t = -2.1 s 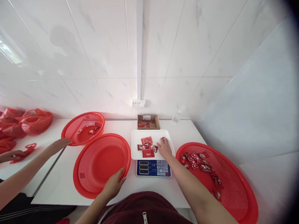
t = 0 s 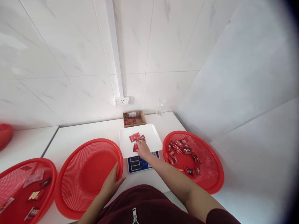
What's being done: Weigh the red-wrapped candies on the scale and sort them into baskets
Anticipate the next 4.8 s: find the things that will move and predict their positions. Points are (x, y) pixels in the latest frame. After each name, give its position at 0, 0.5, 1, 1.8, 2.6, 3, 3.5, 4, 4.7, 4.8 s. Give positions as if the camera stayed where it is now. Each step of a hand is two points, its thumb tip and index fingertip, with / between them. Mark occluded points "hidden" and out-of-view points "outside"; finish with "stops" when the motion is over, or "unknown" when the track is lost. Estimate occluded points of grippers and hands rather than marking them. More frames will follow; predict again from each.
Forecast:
red plastic basket: (90, 177) (91, 172) (92, 172) (92, 171) (88, 170) (86, 157) stops
dark red candy packet: (113, 163) (109, 177) stops
plain red candy packet: (136, 147) (90, 162) stops
left hand: (122, 176)/(117, 164) (119, 180)/(118, 165) (118, 179)/(118, 165) (117, 181)/(118, 166) (113, 180)/(115, 166) (110, 163)/(109, 156) (112, 162)/(107, 154) (115, 164)/(110, 156) stops
right hand: (138, 149)/(135, 145) (138, 146)/(135, 141) (126, 146)/(123, 139) (126, 144)/(123, 138) (127, 147)/(126, 137) (168, 159)/(168, 151) (178, 149)/(178, 142) (182, 157)/(177, 153) (179, 173)/(187, 159) (179, 172)/(185, 158)

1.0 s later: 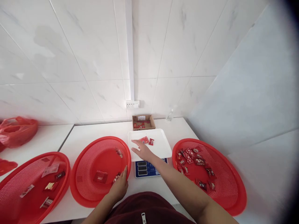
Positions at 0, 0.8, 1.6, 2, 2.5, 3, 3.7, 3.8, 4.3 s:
red plastic basket: (101, 170) (101, 170) (98, 168) (96, 155) stops
left hand: (125, 181)/(126, 167) (124, 183)/(126, 168) (120, 181)/(122, 168) (118, 164)/(118, 157) (120, 163)/(116, 154) (123, 166)/(118, 157) stops
right hand: (134, 148)/(133, 141) (134, 147)/(131, 140) (136, 149)/(136, 139) (178, 167)/(177, 159) (189, 158)/(190, 150) (194, 167)/(188, 162) (190, 185)/(199, 171) (189, 183)/(197, 169) unknown

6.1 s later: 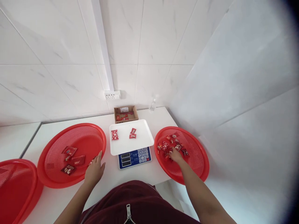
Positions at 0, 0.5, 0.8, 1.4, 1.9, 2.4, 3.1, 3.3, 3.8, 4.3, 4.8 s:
red polka-dot candy packet: (114, 134) (114, 134) (114, 134) (114, 134) (119, 134) (117, 141) stops
small dark candy: hidden hidden hidden hidden hidden hidden hidden hidden hidden (138, 139) (130, 148)
left hand: (102, 162)/(101, 152) (103, 162)/(101, 152) (103, 162)/(101, 152) (110, 155)/(108, 145) (123, 145)/(123, 136) (111, 154)/(109, 144) (103, 166)/(100, 156) (103, 166)/(100, 156) (103, 168)/(101, 157) (105, 168)/(103, 158) (113, 162)/(114, 154)
right hand: (168, 153)/(169, 148) (164, 155)/(164, 152) (156, 136)/(158, 136) (137, 132)/(136, 130) (138, 134)/(137, 128) (128, 143)/(127, 135) (127, 147)/(126, 139) (137, 145)/(135, 139) (135, 146)/(133, 141) (140, 141)/(137, 137) (127, 152)/(125, 144)

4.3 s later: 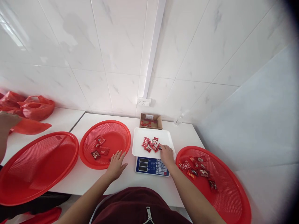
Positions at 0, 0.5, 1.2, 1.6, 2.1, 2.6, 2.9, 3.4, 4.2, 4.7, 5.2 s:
red plastic basket: (105, 144) (105, 144) (105, 144) (105, 144) (105, 144) (105, 144) (105, 144) (105, 144) (105, 144) (105, 144) (107, 136)
red and white candy packet: hidden hidden hidden hidden hidden (155, 140) (154, 139) (160, 146) stops
small dark candy: (160, 147) (153, 152) (139, 160) (140, 159) (138, 160) (135, 161) (136, 161) (133, 163) hidden hidden hidden
left hand: (125, 163)/(125, 153) (137, 159)/(137, 153) (142, 154)/(141, 157) (140, 153)/(139, 155) (141, 152)/(142, 155) (138, 153)/(138, 157) (140, 154)/(140, 158) (136, 156)/(136, 160) (143, 160)/(144, 163) (105, 154)/(102, 146) (99, 159)/(100, 155)
right hand: (162, 150)/(159, 145) (149, 155)/(149, 147) (154, 149)/(154, 147) (153, 149)/(154, 149) (150, 148)/(147, 147) (160, 150)/(157, 145) (158, 149)/(151, 142) (157, 153)/(156, 145) (139, 164)/(135, 153) (153, 160)/(153, 163) (152, 162)/(151, 163)

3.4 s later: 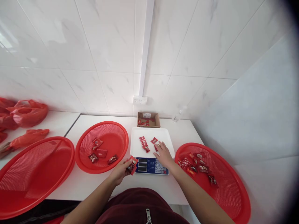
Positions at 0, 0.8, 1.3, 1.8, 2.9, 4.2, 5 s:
red plastic basket: (102, 147) (102, 147) (102, 147) (102, 140) (93, 125) (62, 139) (60, 140)
small dark candy: (130, 167) hidden hidden hidden hidden hidden (132, 154)
left hand: (133, 159)/(134, 162) (141, 162)/(142, 165) (102, 157)/(99, 149) (96, 164)/(97, 159) (89, 146)/(87, 138) (83, 147)/(77, 143) (130, 153)/(132, 151)
right hand: (155, 153)/(154, 145) (136, 167)/(133, 155) (150, 161)/(151, 164) (150, 164)/(150, 164) (155, 165)/(154, 166) (156, 166)/(156, 163) (149, 154)/(148, 151)

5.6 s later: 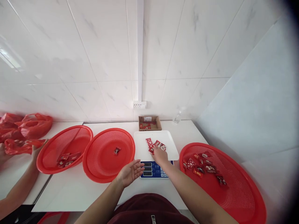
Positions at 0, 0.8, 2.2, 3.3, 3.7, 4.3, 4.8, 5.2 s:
red polka-dot candy packet: (149, 143) (149, 143) (149, 143) (150, 143) (129, 149) (116, 162) stops
left hand: (138, 160)/(140, 161) (145, 160)/(145, 164) (149, 163)/(150, 168) (148, 146)/(153, 143) (129, 146)/(131, 148) (146, 167)/(145, 164) (127, 160)/(124, 156) (128, 167)/(128, 165)
right hand: (152, 153)/(153, 150) (145, 166)/(149, 174) (148, 167)/(145, 162) (169, 179)/(166, 167) (161, 173)/(160, 165) (144, 173)/(140, 159) (157, 148)/(154, 142) (157, 146)/(155, 146)

